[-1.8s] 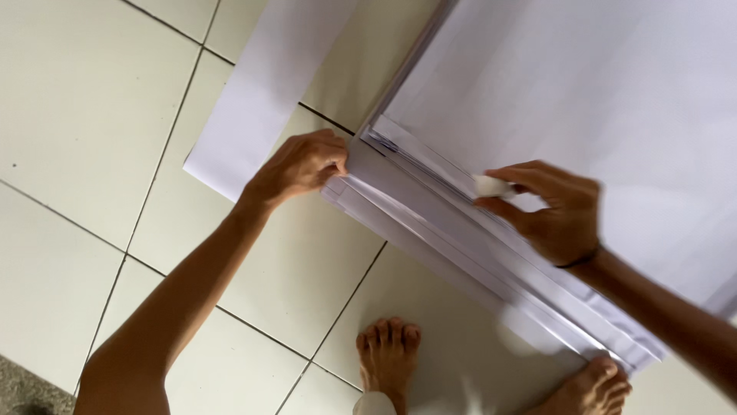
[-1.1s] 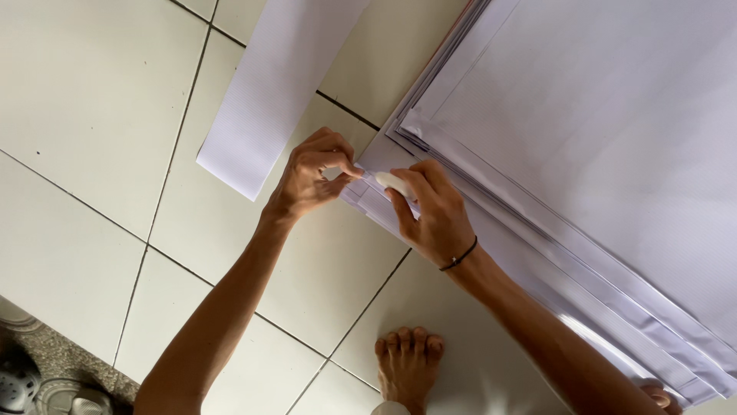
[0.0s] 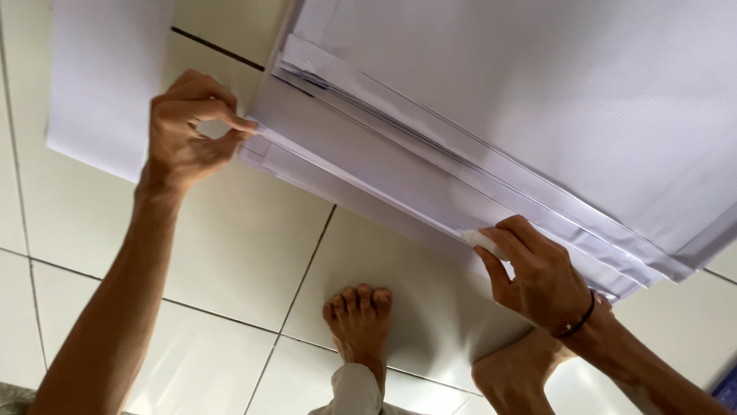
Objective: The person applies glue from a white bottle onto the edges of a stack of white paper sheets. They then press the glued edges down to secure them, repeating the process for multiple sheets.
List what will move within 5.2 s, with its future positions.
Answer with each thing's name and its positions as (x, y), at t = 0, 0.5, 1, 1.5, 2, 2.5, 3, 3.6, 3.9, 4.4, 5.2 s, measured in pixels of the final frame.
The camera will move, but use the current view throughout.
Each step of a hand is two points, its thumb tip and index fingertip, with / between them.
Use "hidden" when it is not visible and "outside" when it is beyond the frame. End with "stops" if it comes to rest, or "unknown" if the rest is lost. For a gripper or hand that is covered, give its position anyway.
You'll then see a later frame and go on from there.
white glue bottle: (486, 242) (618, 291) outside hidden hidden hidden outside stops
white sheet with folded edge: (420, 190) (396, 183) (409, 184) (459, 204) (449, 200) (456, 198) (471, 201) (468, 198) (467, 197) (454, 190) (464, 203)
left hand: (256, 128)/(249, 130) (248, 125)/(238, 134) (248, 123)/(226, 119) (262, 128)/(238, 101) (263, 122)/(244, 98) (264, 118)/(247, 94) (262, 47)/(260, 90) (267, 37)/(269, 94) (263, 40)/(259, 94) (232, 30)/(238, 101) (243, 71)/(231, 80)
right hand: (485, 252)/(480, 239) (585, 295)/(577, 290) (686, 241)/(699, 230) (377, 289)/(362, 275) (288, 243)/(297, 160) (356, 256)/(363, 181) (351, 254)/(365, 178) unknown

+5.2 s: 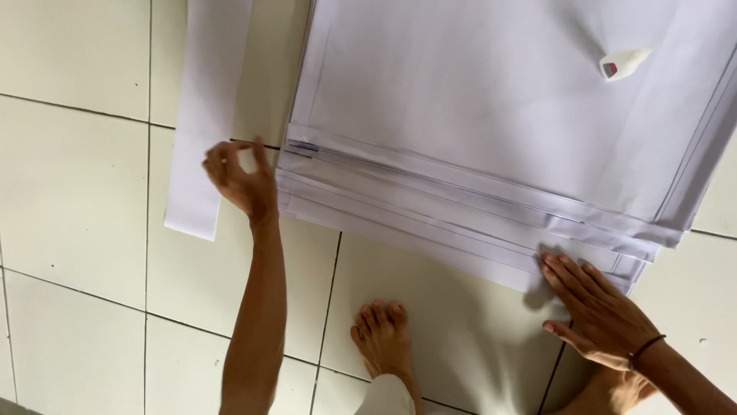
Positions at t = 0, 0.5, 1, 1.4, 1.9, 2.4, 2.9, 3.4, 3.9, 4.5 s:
white glue bottle: (622, 65) (622, 65) (622, 65) (622, 65) (697, 117) (691, 281) (692, 295) (668, 302) (679, 303) (670, 299)
left hand: (266, 151)/(260, 158) (341, 211)/(337, 197) (374, 231)/(368, 210) (542, 294)/(555, 265) (498, 268)/(515, 258) (475, 255)/(479, 257) (608, 313)/(635, 293) (589, 314)/(621, 295) (592, 315)/(634, 295) (594, 314)/(635, 293)
right hand: (544, 334)/(543, 272) (596, 321)/(591, 276) (588, 279)/(600, 266) (581, 133)/(701, 85) (670, 150)/(689, 156) (671, 310)/(676, 297) (683, 310)/(681, 290) (669, 314)/(664, 297) (682, 316)/(678, 300) (674, 312)/(671, 297)

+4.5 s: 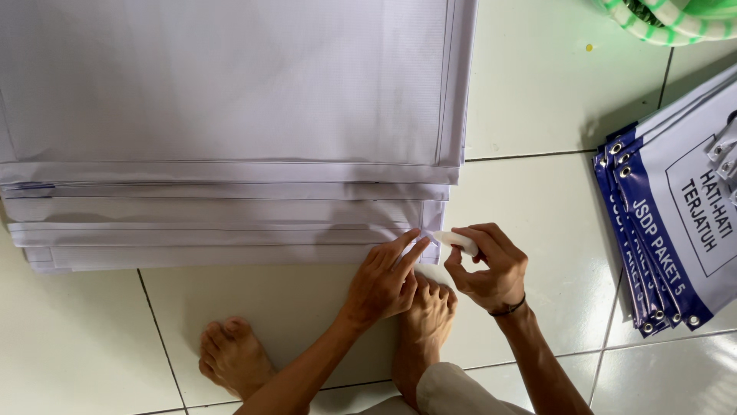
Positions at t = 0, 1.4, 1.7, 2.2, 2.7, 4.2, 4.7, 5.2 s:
white glue bottle: (456, 242) (525, 191) stops
stack of hemmed white sheets: (225, 81) (225, 81) (225, 81) (225, 81) (225, 81) (214, 72) (241, 96) (236, 112)
white sheet with folded edge: (225, 221) (234, 217) (231, 217) (228, 219) (232, 229) (223, 242) stops
left hand: (409, 273)/(430, 246) (384, 277)/(411, 249) (400, 270)/(424, 239) (414, 250)/(421, 235) (340, 245)/(355, 239) (22, 179)/outside (10, 193)/(0, 193) (23, 203)/(7, 202)
right hand: (463, 252)/(456, 240) (504, 209)/(535, 195) (420, 263)/(438, 232) (437, 252)/(449, 223) (437, 243)/(448, 232) (454, 186)/(455, 161) (441, 224)/(460, 207) (429, 246)/(447, 230)

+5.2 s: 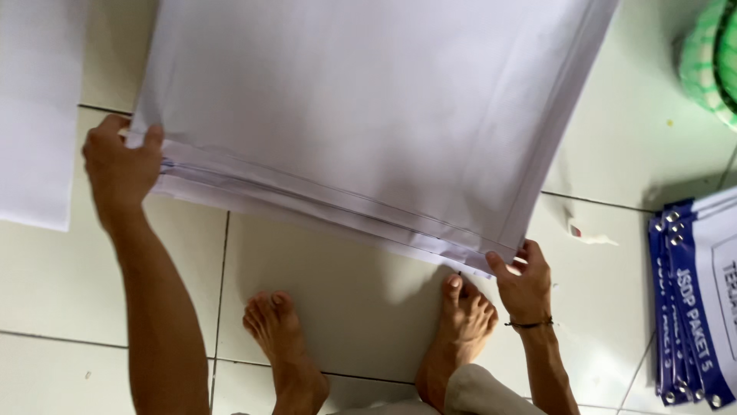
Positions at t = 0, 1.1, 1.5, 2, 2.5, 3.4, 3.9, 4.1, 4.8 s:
stack of hemmed white sheets: (363, 104) (345, 87) (344, 88) (349, 76) (353, 74) (356, 73) (356, 70) (373, 73) (398, 95)
white sheet with folded edge: (322, 216) (322, 216) (322, 216) (322, 216) (322, 216) (327, 201) (324, 203) (339, 206) (364, 218)
left hand: (160, 137)/(143, 133) (152, 131)/(139, 132) (326, 191)/(321, 149) (460, 222)/(494, 193) (478, 236)/(492, 194) (472, 195)/(465, 201) (455, 182)/(459, 192) (477, 225)/(490, 209) (208, 153)/(236, 142)
right hand: (490, 261)/(507, 251) (509, 261)/(511, 249) (533, 241)/(525, 229) (506, 286)/(499, 268) (487, 255)/(519, 218) (491, 251)/(495, 255) (500, 215)/(537, 188) (477, 224)/(482, 191) (523, 235)/(510, 223)

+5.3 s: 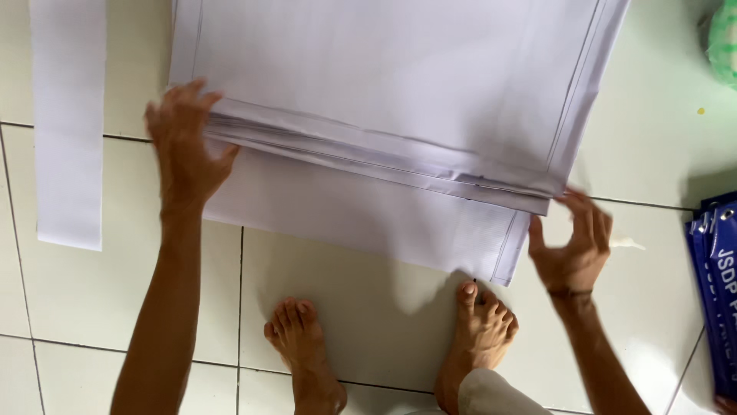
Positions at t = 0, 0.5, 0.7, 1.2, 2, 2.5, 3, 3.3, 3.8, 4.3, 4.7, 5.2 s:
stack of hemmed white sheets: (386, 81) (375, 100) stops
white sheet with folded edge: (357, 213) (357, 213) (344, 223) (349, 208) (324, 205) (342, 211) (330, 200) (333, 203) (326, 203) (333, 192) (298, 176) (301, 178)
left hand: (220, 151)/(215, 104) (177, 182)/(154, 162) (167, 194)/(176, 166) (142, 204)/(168, 200) (185, 184)/(169, 179) (181, 183)/(165, 175) (181, 181)/(161, 167) (180, 185)/(158, 173) (180, 186)/(158, 176) (177, 179)/(155, 168) (183, 175)/(154, 167) (183, 173)/(157, 166)
right hand: (545, 224)/(556, 204) (507, 277)/(525, 268) (498, 286)/(511, 261) (515, 282)/(514, 271) unknown

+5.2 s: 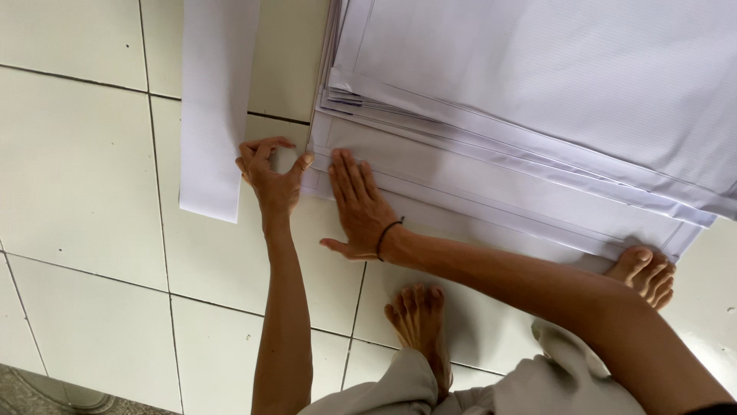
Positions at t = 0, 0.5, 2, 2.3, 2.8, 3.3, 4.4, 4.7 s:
white glue bottle: outside outside (445, 148) (361, 157) (337, 167) (415, 191) (627, 246) (663, 235)
white sheet with folded edge: (489, 194) (469, 194) (446, 195) (462, 192) (458, 187) (483, 193) (430, 186) (428, 184)
left hand: (315, 163)/(291, 155) (314, 166)/(295, 160) (319, 170)/(314, 175) (314, 166)/(310, 177) (315, 169)/(308, 178) (315, 168)/(307, 177) (307, 164)/(308, 172) (313, 166)/(307, 168)
right hand: (322, 251)/(333, 176) (533, 315)/(560, 251) (447, 176)/(432, 150) (355, 167)/(345, 152) (333, 176)/(330, 168) (405, 197)/(401, 189) (615, 248)/(607, 250) (645, 242)/(648, 230)

